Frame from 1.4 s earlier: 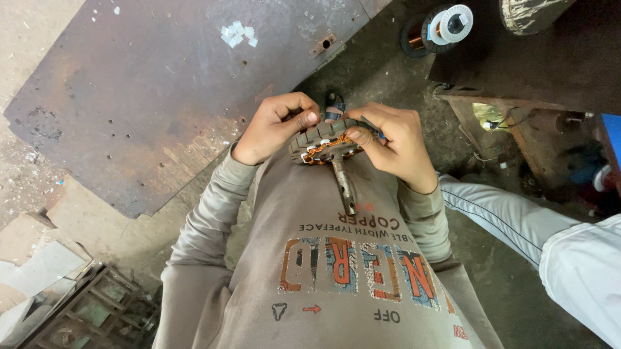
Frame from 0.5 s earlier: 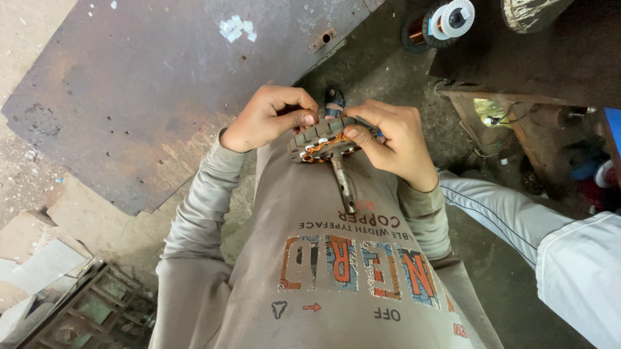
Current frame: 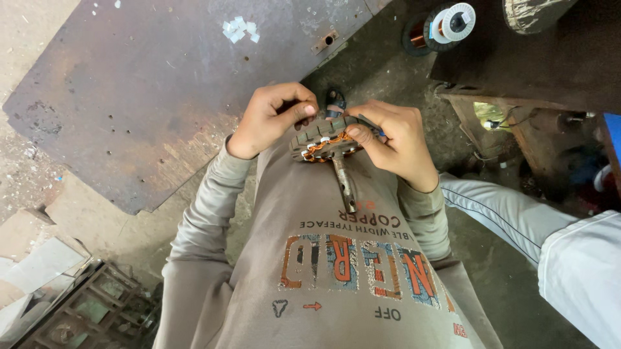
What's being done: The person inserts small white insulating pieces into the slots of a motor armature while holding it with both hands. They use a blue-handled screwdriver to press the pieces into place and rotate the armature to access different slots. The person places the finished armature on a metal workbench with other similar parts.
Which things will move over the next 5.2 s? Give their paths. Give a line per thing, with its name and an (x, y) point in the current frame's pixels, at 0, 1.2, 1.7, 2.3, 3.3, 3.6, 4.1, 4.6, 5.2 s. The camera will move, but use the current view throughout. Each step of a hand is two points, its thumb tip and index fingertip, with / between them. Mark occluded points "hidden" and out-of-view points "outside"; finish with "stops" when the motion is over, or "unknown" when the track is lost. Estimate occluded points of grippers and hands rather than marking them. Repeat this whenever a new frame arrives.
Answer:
copper-wound motor armature with shaft: (330, 142) (330, 128) (328, 130) (328, 129) (328, 129) (330, 127) (334, 130) (338, 166) (331, 166)
blue-handled screwdriver: (374, 128) (359, 95) (357, 100) (364, 100) (366, 101) (371, 99) (384, 129) (416, 196) (400, 208)
left hand: (314, 107)/(313, 108) (303, 127)/(310, 115) (302, 123)/(314, 114) (301, 109)/(299, 103) (313, 136)/(300, 104) (323, 131)/(317, 102) (328, 143)/(322, 117) (315, 192)/(329, 176) (311, 170)/(323, 140)
right hand: (347, 128)/(348, 115) (337, 93)/(340, 94) (336, 97)/(340, 94) (342, 98)/(344, 95) (341, 98)/(345, 94) (345, 100)/(349, 91) (341, 137)/(356, 108) (359, 183)/(371, 157) (352, 187)/(353, 165)

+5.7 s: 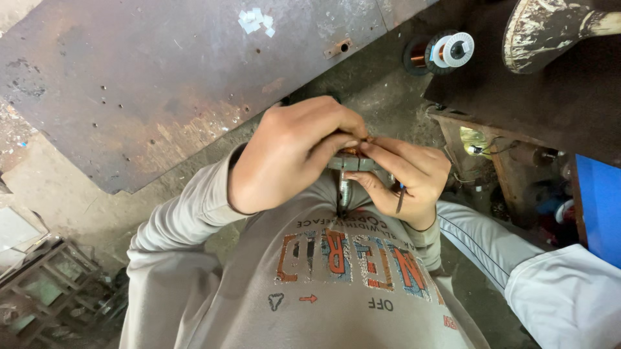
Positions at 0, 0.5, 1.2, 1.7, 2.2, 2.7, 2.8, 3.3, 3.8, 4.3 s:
copper-wound motor armature with shaft: (349, 161) (358, 160) (363, 145) (362, 137) (362, 136) (347, 142) (347, 143) (344, 147) (336, 137) (332, 137)
blue-handled screwdriver: (401, 192) (402, 168) (404, 166) (407, 150) (407, 148) (414, 154) (414, 157) (402, 161) (373, 191) (368, 161)
left hand: (348, 140)/(354, 133) (361, 165)/(381, 135) (354, 153)/(360, 145) (342, 153)/(350, 149) (341, 150)/(334, 139) (344, 155)/(353, 131) (346, 156)/(349, 132) (346, 161)/(343, 137) (340, 148)/(338, 126) (341, 149)/(338, 123)
right hand: (348, 173)/(367, 146) (359, 155)/(371, 132) (360, 150)/(372, 128) (376, 150)/(373, 119) (376, 146)/(372, 118) (376, 153)/(375, 130) (375, 156)/(374, 133) (366, 152)/(370, 129) (362, 153)/(360, 145) (377, 140)/(366, 126)

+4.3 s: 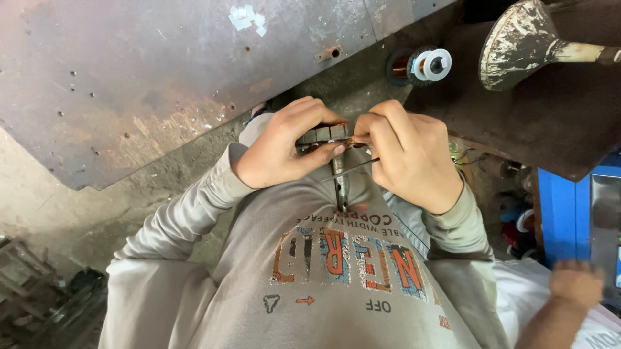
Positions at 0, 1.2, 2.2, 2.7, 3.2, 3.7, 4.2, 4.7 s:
copper-wound motor armature with shaft: (332, 138) (336, 141) (330, 137) (337, 143) (351, 147) (347, 140) (325, 128) (282, 142)
blue-handled screwdriver: (367, 163) (401, 129) (380, 121) (420, 137) (447, 148) (497, 123) (365, 71) (323, 55)
left hand: (339, 150)/(338, 124) (342, 158)/(342, 131) (332, 147)/(337, 122) (349, 158)/(350, 126) (356, 158)/(353, 137) (350, 154)/(345, 133) (341, 143)/(335, 126) (286, 158)/(267, 147)
right hand: (375, 142)/(368, 128) (369, 132)/(376, 124) (414, 165)/(396, 148) (394, 147)/(390, 138) (395, 160)/(411, 151) (441, 135)/(482, 128) (340, 160)/(337, 133) (317, 55)/(317, 33)

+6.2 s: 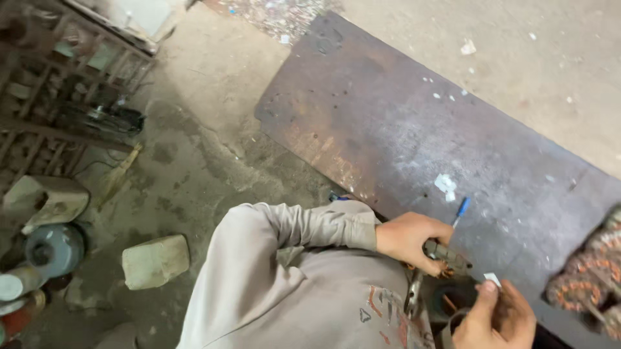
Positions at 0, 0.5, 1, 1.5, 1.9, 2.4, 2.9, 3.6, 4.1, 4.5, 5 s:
copper-wound motor armature with shaft: (441, 257) (443, 248) (450, 261) (451, 264) (451, 265) (453, 265) (452, 269) (453, 270) (471, 301) (479, 316) (474, 319)
small white insulating piece: (492, 279) (468, 273) (458, 277) (466, 279) (467, 280) (464, 279) (466, 284) (459, 283) hidden hidden hidden
left hand: (438, 274)/(436, 251) (436, 257)/(447, 245) (442, 269)/(453, 255) (441, 271)/(455, 256) (440, 272)/(453, 255) (442, 273)/(455, 256) (439, 276)/(454, 259) (438, 289)/(456, 261) (439, 312)/(471, 297) (448, 316)/(492, 320) (435, 315)/(488, 325)
right hand: (487, 289)/(503, 287) (468, 280)/(479, 284) (452, 284)/(464, 287) (455, 293)/(468, 285) (457, 294)/(468, 285) (447, 290)/(459, 284) (459, 300)/(467, 293) (450, 295)/(471, 288) (425, 313)/(487, 317) (424, 324)/(475, 336) (425, 325)/(471, 341)

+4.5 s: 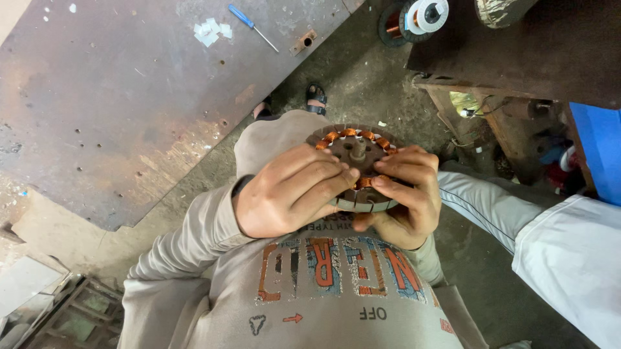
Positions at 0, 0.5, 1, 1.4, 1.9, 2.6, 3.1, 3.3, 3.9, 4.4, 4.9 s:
copper-wound motor armature with shaft: (356, 168) (362, 169) (357, 170) (345, 173) (342, 168) (340, 153) (330, 145) (332, 145) (293, 139) (204, 166) (228, 141)
blue-handled screwdriver: (252, 26) (252, 26) (252, 26) (252, 26) (252, 26) (252, 26) (252, 26) (252, 26) (252, 26) (278, 40) (259, 83)
left hand: (342, 207)/(351, 172) (341, 215)/(360, 173) (349, 220)/(356, 182) (329, 195)/(332, 185) (328, 179)/(328, 170) (339, 167)/(339, 137) (331, 157)/(320, 138) (332, 157)/(320, 138) (308, 148)/(290, 117) (217, 179)/(202, 151) (238, 154)/(236, 124)
right hand: (346, 230)/(377, 182) (348, 229)/(385, 183) (345, 223)/(382, 176) (338, 213)/(367, 177) (340, 196)/(365, 169) (359, 167)/(370, 140) (356, 159)/(354, 145) (360, 158)/(353, 145) (327, 33)/(328, 30) (280, 42)/(288, 33) (297, 102)/(328, 53)

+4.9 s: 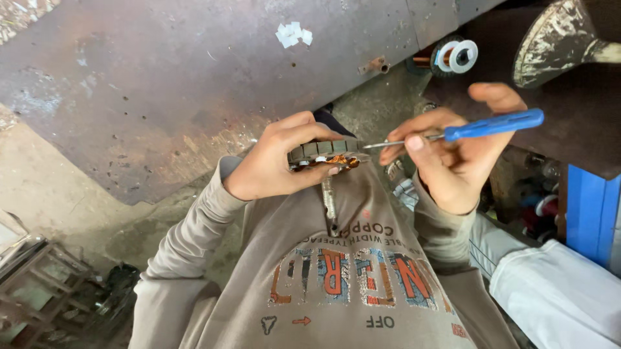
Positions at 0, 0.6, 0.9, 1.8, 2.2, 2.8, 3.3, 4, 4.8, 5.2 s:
copper-wound motor armature with shaft: (325, 155) (327, 167) (327, 166) (339, 166) (336, 166) (297, 172) (262, 198) (271, 188) (298, 163) (358, 151)
blue-handled screwdriver: (456, 133) (390, 146) (380, 155) (393, 157) (408, 163) (374, 32) (359, 36) (341, 42) stops
small white insulating piece: hidden hidden hidden hidden hidden hidden hidden (316, 31) (350, 40) (386, 158)
left hand: (330, 169)/(341, 142) (339, 179)/(346, 147) (333, 179)/(343, 151) (351, 177)/(353, 154) (348, 177)/(336, 157) (306, 179)/(289, 168) (266, 204)/(250, 210) (275, 194)/(256, 198) (298, 177)/(288, 151) (358, 164)/(357, 143)
right hand: (417, 136)/(467, 101) (362, 152)/(401, 132) (361, 163)/(401, 125) (365, 157)/(395, 140) (375, 156)/(413, 151) (360, 38)/(371, 9) (310, 32)/(309, 15) (308, 34)/(313, 22) (353, 43)/(355, 35) (392, 164)/(398, 159)

